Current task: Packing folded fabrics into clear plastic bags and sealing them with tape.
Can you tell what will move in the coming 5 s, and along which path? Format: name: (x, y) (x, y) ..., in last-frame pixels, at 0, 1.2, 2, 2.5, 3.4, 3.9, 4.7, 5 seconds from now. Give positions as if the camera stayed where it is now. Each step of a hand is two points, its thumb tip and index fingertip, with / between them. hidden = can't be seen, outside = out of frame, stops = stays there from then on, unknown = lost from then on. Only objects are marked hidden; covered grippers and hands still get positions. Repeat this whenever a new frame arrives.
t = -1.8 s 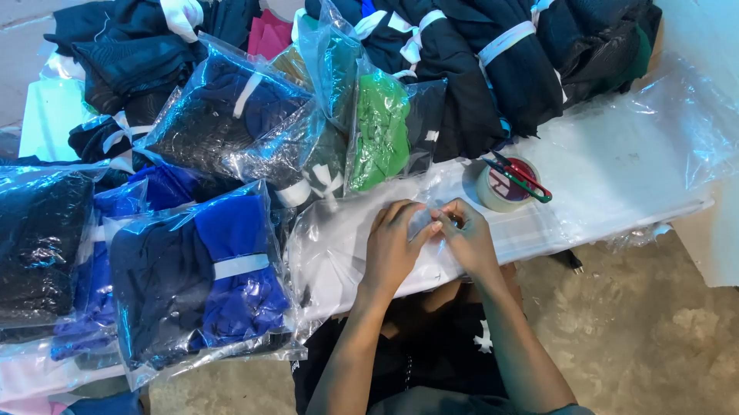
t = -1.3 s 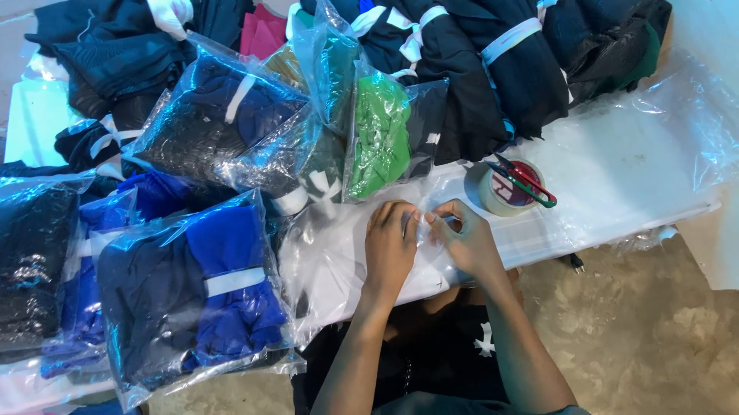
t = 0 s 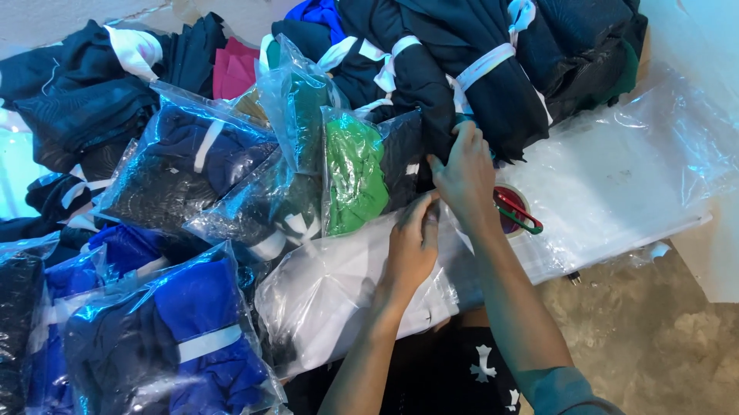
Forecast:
black fabric bundle with white tie: (418, 78) (425, 144) (423, 188) (476, 279) (397, 249) (412, 242) (436, 227) (441, 222)
clear plastic bag: (352, 282) (342, 310) stops
left hand: (432, 211)/(440, 186) (404, 207)/(418, 180) (403, 228)/(408, 216) (404, 262)/(395, 209) (371, 260)/(374, 239) (380, 274)/(385, 218) (413, 274)/(395, 219) (424, 298)/(404, 241)
right hand: (432, 162)/(453, 136) (435, 169)/(470, 142) (438, 243)/(437, 195) (417, 219)/(410, 204) (447, 225)/(430, 202) (444, 225)/(461, 176) (436, 227)/(456, 191) (458, 206)/(457, 181)

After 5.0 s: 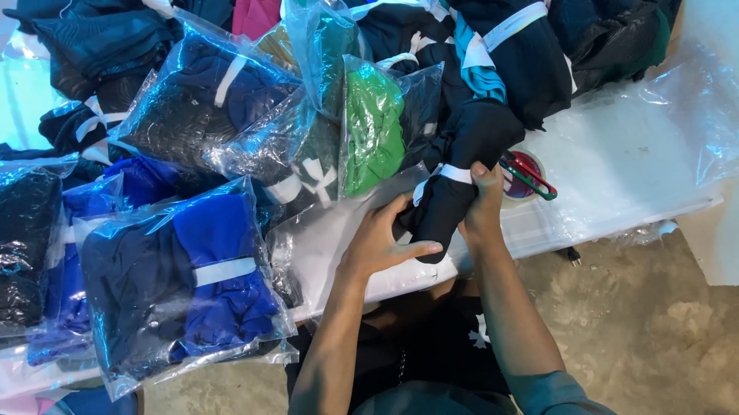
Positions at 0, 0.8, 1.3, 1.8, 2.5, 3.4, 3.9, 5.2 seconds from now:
black fabric bundle with white tie: (458, 176) (461, 175) (476, 181) (494, 179) (548, 166) (558, 137) (558, 138) (458, 188)
clear plastic bag: (352, 240) (347, 233) (357, 234) (364, 225) (361, 233) (368, 232) (370, 232) (365, 238)
left hand: (437, 249)/(419, 194) (431, 231)/(414, 187) (431, 229)/(411, 224) (424, 237)/(422, 203) (453, 228)/(442, 187) (450, 216)/(440, 214) (447, 220)/(431, 224) (482, 243)/(432, 171)
right hand: (476, 164)/(476, 141) (507, 167)/(494, 155) (510, 175)/(492, 168) (523, 182)/(499, 162) (566, 179)/(560, 156) (559, 158)/(569, 133) (575, 155)/(573, 127) (469, 193)/(462, 178)

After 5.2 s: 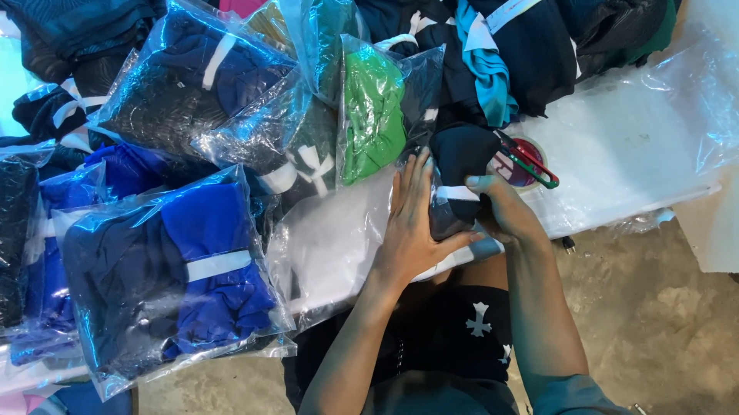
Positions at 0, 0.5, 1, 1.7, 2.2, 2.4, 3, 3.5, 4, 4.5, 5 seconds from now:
black fabric bundle with white tie: (458, 179) (457, 196) (421, 207) (396, 210) (386, 215) stops
clear plastic bag: (367, 233) (370, 228) (368, 225) (373, 222) (374, 223) (375, 223) stops
left hand: (484, 236)/(433, 162) (481, 252)/(435, 158) (483, 240)/(463, 167) (437, 195)/(440, 169) (445, 208)/(444, 179) stops
right hand: (469, 183)/(461, 168) (472, 216)/(451, 163) (467, 223)/(449, 167) (447, 202)/(453, 172) (437, 224)/(428, 209) (434, 223)/(433, 218) (438, 206)/(438, 201) (439, 208)/(440, 193) stops

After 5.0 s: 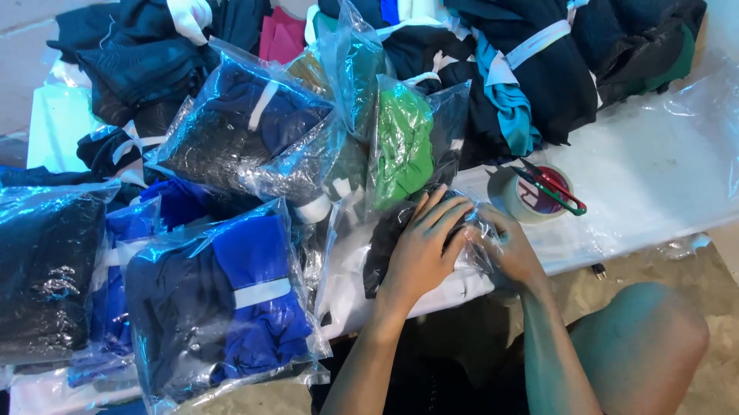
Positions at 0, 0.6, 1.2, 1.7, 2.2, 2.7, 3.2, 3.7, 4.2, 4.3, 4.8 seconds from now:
black fabric bundle with white tie: (412, 240) (410, 238) (410, 237) (410, 238) (411, 237) (411, 237) (404, 237) (405, 251) (397, 255) (393, 254) (393, 240)
left hand: (470, 230)/(473, 206) (468, 226)/(470, 202) (471, 225)/(472, 203) (471, 226)/(472, 203) (472, 228)/(473, 205) (472, 229)/(472, 203) (478, 237)/(479, 210) (455, 242)/(449, 214) (457, 248)/(443, 204) (462, 249)/(445, 205) (470, 231)/(451, 185)
right hand: (466, 230)/(468, 216) (462, 227)/(463, 217) (459, 228)/(458, 211) (465, 226)/(462, 213) (460, 227)/(458, 214) (464, 227)/(461, 206) (470, 232)/(477, 247) (494, 246)/(481, 217) (479, 259)/(460, 217) (476, 252)/(456, 211) (471, 225)/(458, 197)

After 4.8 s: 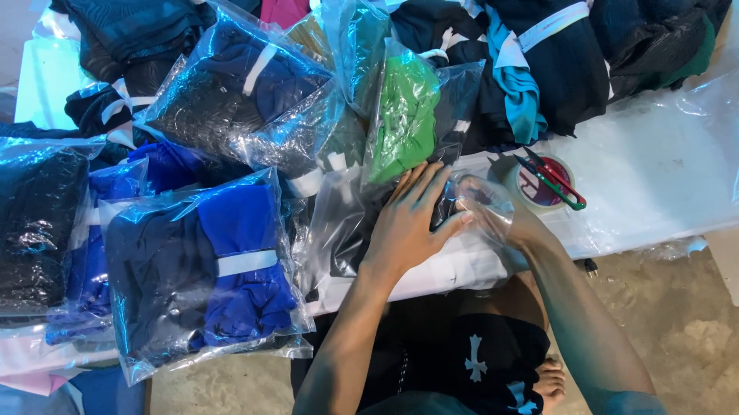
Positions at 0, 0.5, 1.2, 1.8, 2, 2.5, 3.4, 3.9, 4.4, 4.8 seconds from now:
black fabric bundle with white tie: (387, 225) (388, 212) (389, 207) (375, 216) (372, 217) (370, 216) (369, 212) (369, 215) (360, 215) (354, 217)
clear plastic bag: (402, 225) (401, 214) (400, 210) (400, 216) (399, 217) (402, 216) (406, 212) (415, 215) (421, 218) (411, 219)
left hand: (465, 219)/(450, 171) (462, 202)/(447, 151) (432, 184)/(426, 158) (436, 194)/(441, 174) (421, 197)/(421, 172) (436, 201)/(437, 170) (455, 203)/(440, 162) (469, 209)/(466, 182) (424, 195)/(426, 177) (449, 200)/(445, 186)
right hand: (467, 214)/(456, 185) (455, 198)/(456, 180) (444, 196)/(442, 165) (457, 200)/(441, 194) (470, 194)/(435, 194) (446, 216)/(439, 203) (432, 224)/(432, 185) (423, 230)/(418, 189) (428, 218)/(408, 183) (420, 216)/(402, 191)

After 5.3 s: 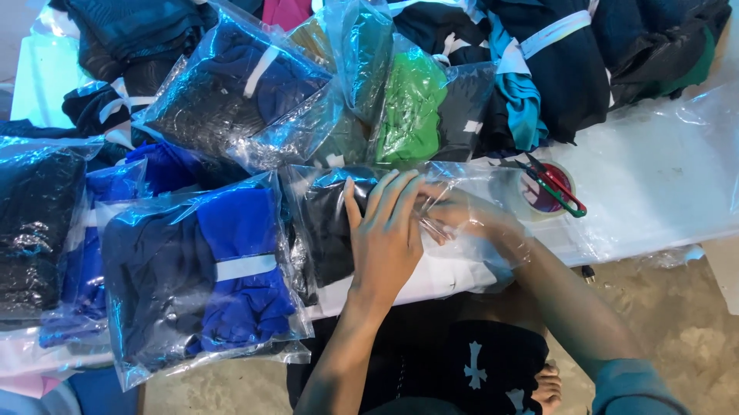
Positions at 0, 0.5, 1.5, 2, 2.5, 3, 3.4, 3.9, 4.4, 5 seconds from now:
black fabric bundle with white tie: (346, 226) (345, 226) (355, 224) (360, 223) (359, 223) (369, 215) (373, 212) (393, 205) (424, 206) (413, 210)
clear plastic bag: (406, 226) (418, 219) (426, 177) (422, 173) (418, 174) (428, 157) (433, 131) (447, 117) (436, 116) (426, 126)
left hand: (410, 203)/(424, 184) (412, 199)/(415, 175) (380, 167)/(368, 169) (367, 156)/(356, 158) (363, 155)/(356, 158) (358, 152)/(348, 157) (354, 151)/(344, 159) (371, 150)/(355, 155) (398, 184)/(373, 170) (380, 182)/(370, 188)
right hand: (419, 222)/(398, 205) (431, 186)/(413, 172) (487, 146)/(463, 121) (560, 139)/(484, 122) (488, 145)/(486, 148) (472, 169)/(576, 143) (515, 186)/(553, 152) (462, 166)/(453, 178) (497, 145)/(472, 152) (462, 167)/(445, 164)

